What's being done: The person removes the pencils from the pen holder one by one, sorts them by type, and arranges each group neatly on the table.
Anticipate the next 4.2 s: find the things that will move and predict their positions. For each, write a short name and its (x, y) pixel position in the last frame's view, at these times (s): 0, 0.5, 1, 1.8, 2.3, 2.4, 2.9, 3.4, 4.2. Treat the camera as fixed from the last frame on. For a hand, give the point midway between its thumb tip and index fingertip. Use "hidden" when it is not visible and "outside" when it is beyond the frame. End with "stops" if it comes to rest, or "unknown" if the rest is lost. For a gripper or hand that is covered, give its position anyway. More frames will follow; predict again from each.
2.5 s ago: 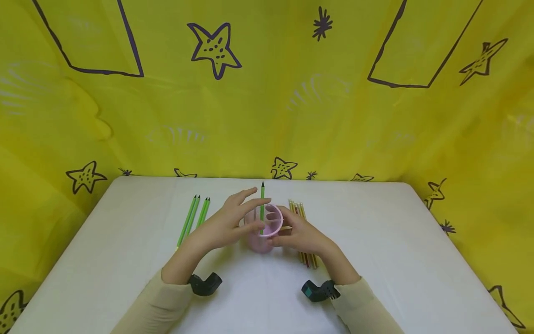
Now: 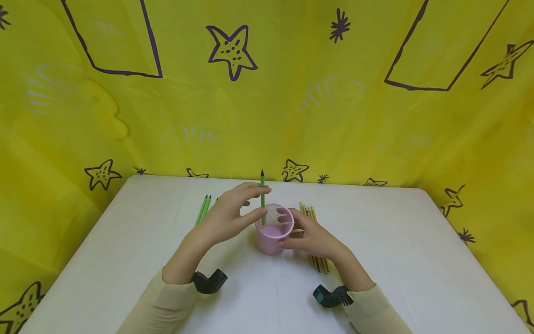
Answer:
green pencil: (263, 199) (255, 192) (245, 187) (233, 185) (232, 187) (232, 188) (229, 197) (228, 208) (223, 220)
left hand: (272, 202) (262, 189) (253, 183) (240, 177) (238, 176) (238, 177) (236, 183) (239, 191) (236, 203)

